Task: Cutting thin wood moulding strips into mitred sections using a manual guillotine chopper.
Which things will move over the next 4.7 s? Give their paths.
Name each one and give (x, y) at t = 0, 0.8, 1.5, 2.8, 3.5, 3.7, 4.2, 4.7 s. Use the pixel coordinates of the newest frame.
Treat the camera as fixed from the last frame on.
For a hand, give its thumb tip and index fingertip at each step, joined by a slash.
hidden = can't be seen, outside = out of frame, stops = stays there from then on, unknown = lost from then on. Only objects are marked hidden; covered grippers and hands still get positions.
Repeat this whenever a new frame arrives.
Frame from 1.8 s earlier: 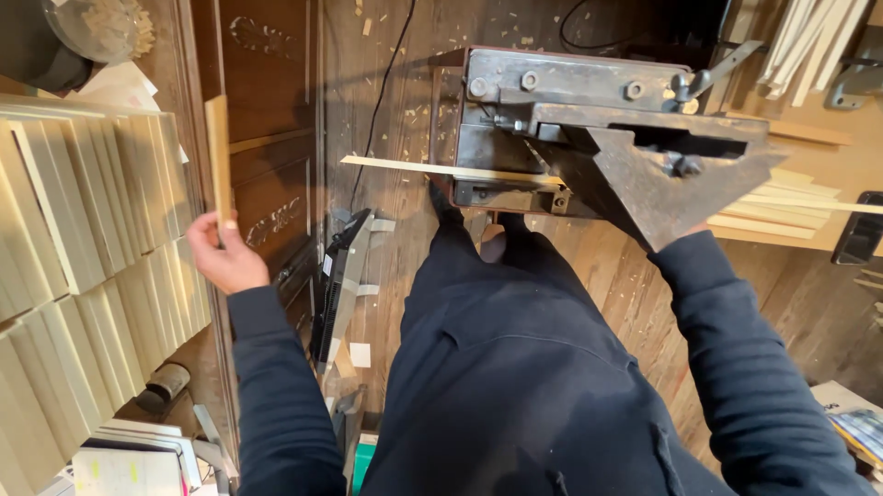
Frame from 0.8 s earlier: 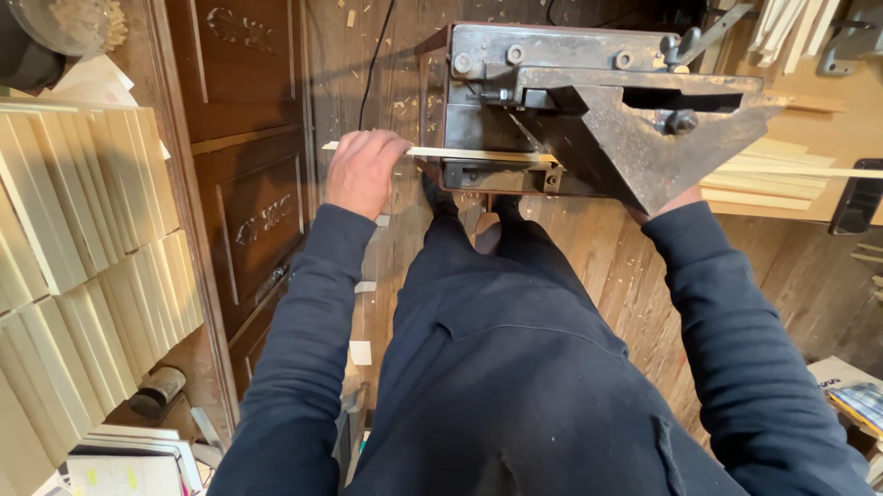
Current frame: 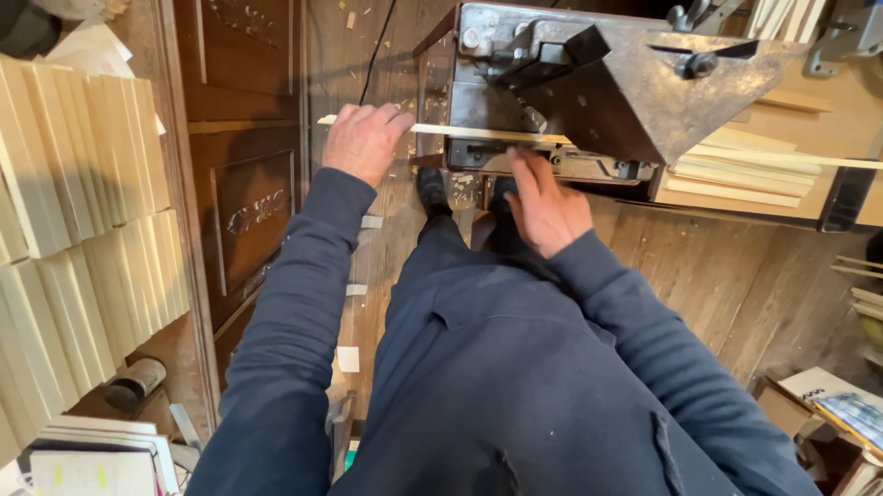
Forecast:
short mitred wood strip: (444, 131) (423, 135) (415, 140) (426, 137) (427, 135) (427, 134) (427, 134) (444, 123)
long thin wood moulding strip: (704, 150) (610, 160) (578, 170) (596, 166) (597, 163) (597, 163) (597, 165) (648, 150)
left hand: (391, 132)/(407, 121) (294, 155)/(274, 129) (326, 135)/(318, 124) (335, 132)/(329, 122) (335, 131)/(327, 120) (337, 130)/(329, 120) (334, 129)/(327, 119) (461, 178)/(464, 170)
right hand: (511, 199)/(513, 154) (492, 165)/(489, 137) (485, 172)/(482, 146) (495, 173)/(499, 140) (497, 174)/(506, 139) (496, 174)/(506, 139) (500, 174)/(509, 138) (518, 157)/(525, 121)

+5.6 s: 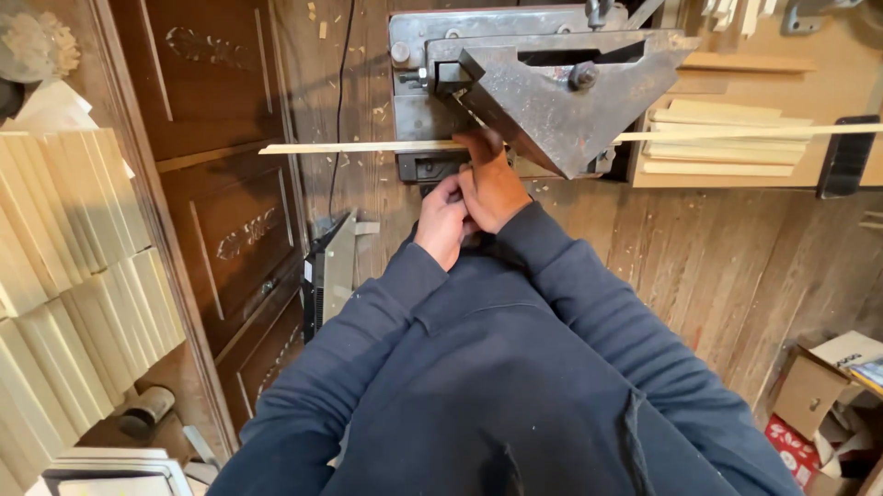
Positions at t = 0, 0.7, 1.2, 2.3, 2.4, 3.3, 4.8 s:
short mitred wood strip: (386, 146) (355, 142) (364, 136) (350, 131) (350, 130) (351, 132) (330, 135)
long thin wood moulding strip: (642, 136) (648, 134) (659, 124) (703, 101) (702, 101) (702, 109) (699, 125)
left hand: (473, 199)/(479, 181) (432, 135)/(428, 123) (443, 122)/(434, 120) (442, 130)/(448, 124) (443, 131)/(449, 123) (447, 131)/(444, 124) (426, 136)/(417, 131)
right hand: (465, 174)/(459, 140) (474, 173)/(472, 133) (475, 169)/(472, 135) (491, 205)/(493, 176) (489, 204)/(491, 176) (474, 160)/(490, 115) (459, 171)/(471, 123)

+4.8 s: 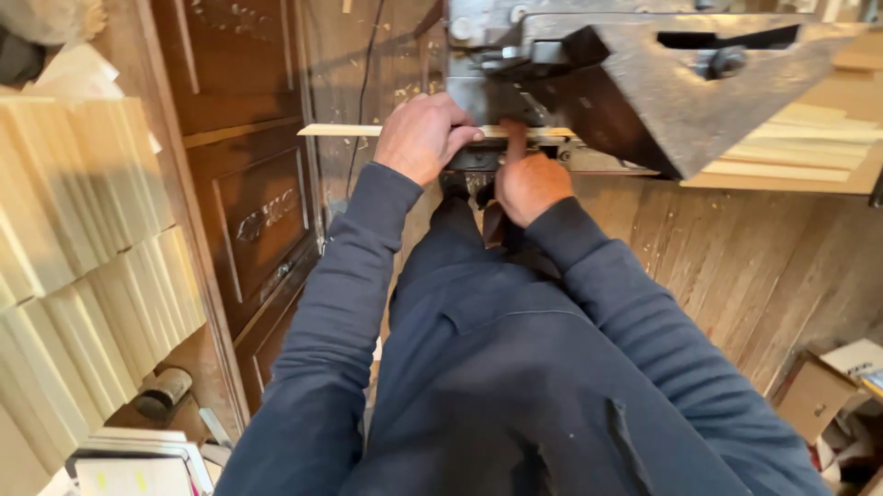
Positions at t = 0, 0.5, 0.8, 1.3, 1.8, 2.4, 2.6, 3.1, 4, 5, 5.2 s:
short mitred wood strip: (373, 131) (433, 131) (411, 143) (420, 140) (433, 133) (392, 139) (391, 139) (382, 140) (421, 143) (397, 141) (396, 137)
long thin wood moulding strip: (773, 131) (637, 159) (594, 171) (601, 170) (632, 160) (747, 145) (752, 142) (760, 132) (728, 143) (733, 139) (736, 135)
left hand: (476, 134)/(465, 129) (306, 157)/(277, 126) (308, 153)/(295, 133) (319, 143)/(313, 130) (278, 161)/(257, 145) (487, 141)/(483, 133) (485, 140)/(484, 128) (484, 144)/(482, 132) (496, 152)/(487, 155) (495, 141)/(495, 132) (498, 138)/(500, 128)
right hand: (502, 169)/(517, 120) (502, 172)/(513, 124) (498, 173)/(504, 127) (501, 175)/(507, 130) (501, 173)/(509, 128) (505, 177)/(516, 129) (505, 184)/(514, 130) (566, 219)/(562, 207) (702, 165)/(682, 178) (690, 140)/(679, 133) (689, 140)/(675, 133)

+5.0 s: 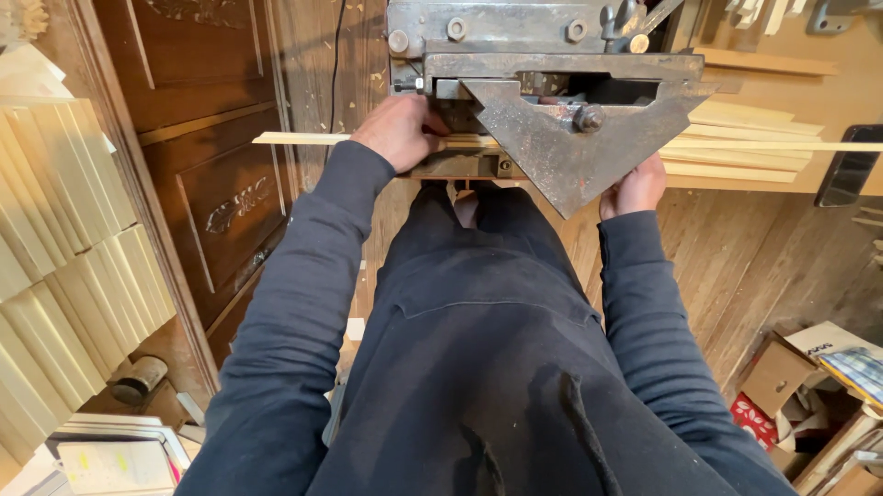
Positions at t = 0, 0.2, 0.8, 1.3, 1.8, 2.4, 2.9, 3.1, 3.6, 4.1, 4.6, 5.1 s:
short mitred wood strip: (339, 139) (339, 136) (331, 138) (330, 135) (328, 134) (323, 131) stops
long thin wood moulding strip: (676, 145) (679, 141) (667, 142) (662, 142) (664, 143) (651, 139) stops
left hand: (440, 141)/(442, 131) (444, 138)/(447, 127) (445, 141)/(450, 129) (447, 138)/(450, 118) (447, 140)/(445, 117) (445, 138)/(441, 114) (446, 135)/(447, 115) (445, 135)/(451, 123) (444, 136)/(450, 120) (447, 136)/(450, 104) stops
right hand: (642, 140)/(632, 132) (641, 139)/(628, 131) (632, 136)/(624, 125) (639, 131)/(621, 143) (648, 134)/(624, 145) (609, 178)/(612, 170) (567, 132)/(574, 120) (565, 138)/(574, 118) (567, 145)/(574, 119) (564, 151)/(565, 122) stops

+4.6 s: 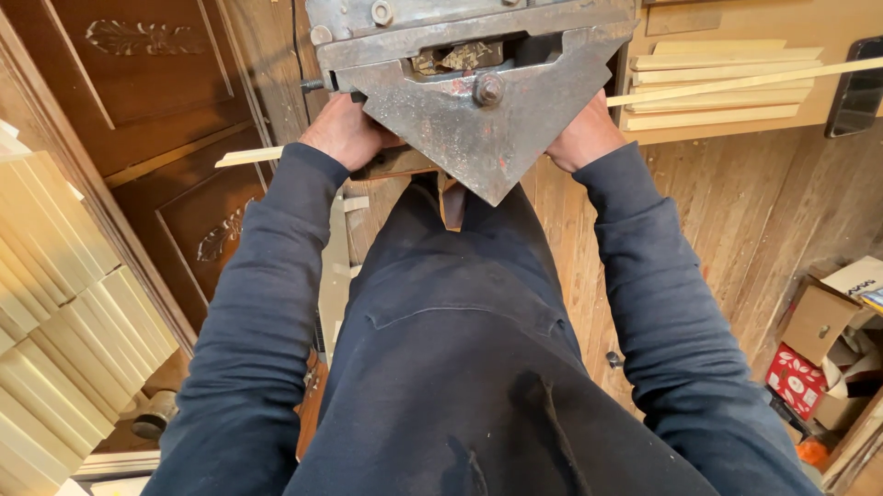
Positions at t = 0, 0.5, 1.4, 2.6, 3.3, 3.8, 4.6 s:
short mitred wood strip: (276, 153) (276, 155) (275, 153) (302, 149) (282, 154) stops
long thin wood moulding strip: (622, 101) (619, 103) (625, 98) (623, 96) (628, 95) (605, 94) (604, 92)
left hand: (402, 136)/(405, 102) (404, 136)/(402, 100) (404, 135)/(400, 110) stops
right hand: (525, 127)/(521, 98) (525, 123)/(526, 103) (513, 130)/(520, 101) (513, 125)/(524, 93) (524, 110)/(520, 80) (508, 127)/(509, 94) (520, 126)/(515, 98)

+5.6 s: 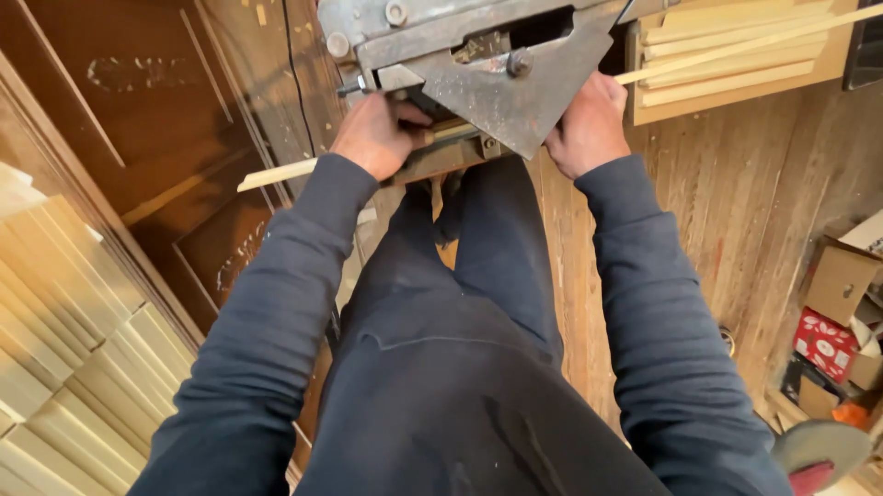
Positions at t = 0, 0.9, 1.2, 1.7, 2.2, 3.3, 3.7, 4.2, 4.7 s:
long thin wood moulding strip: (632, 77) (635, 65) (628, 74) (624, 88) (638, 99) (633, 85) stops
left hand: (426, 137)/(422, 120) (423, 134)/(422, 118) (421, 139)/(419, 122) (423, 137)/(422, 120) (417, 149)/(421, 133) (412, 144)/(420, 132) stops
right hand: (541, 117)/(540, 84) (528, 118)/(533, 88) (526, 118)/(530, 88) (533, 119)/(530, 86) (539, 118)/(534, 95) (500, 163)/(491, 147) (519, 118)/(493, 145) (523, 110)/(492, 141) (531, 105)/(495, 127)

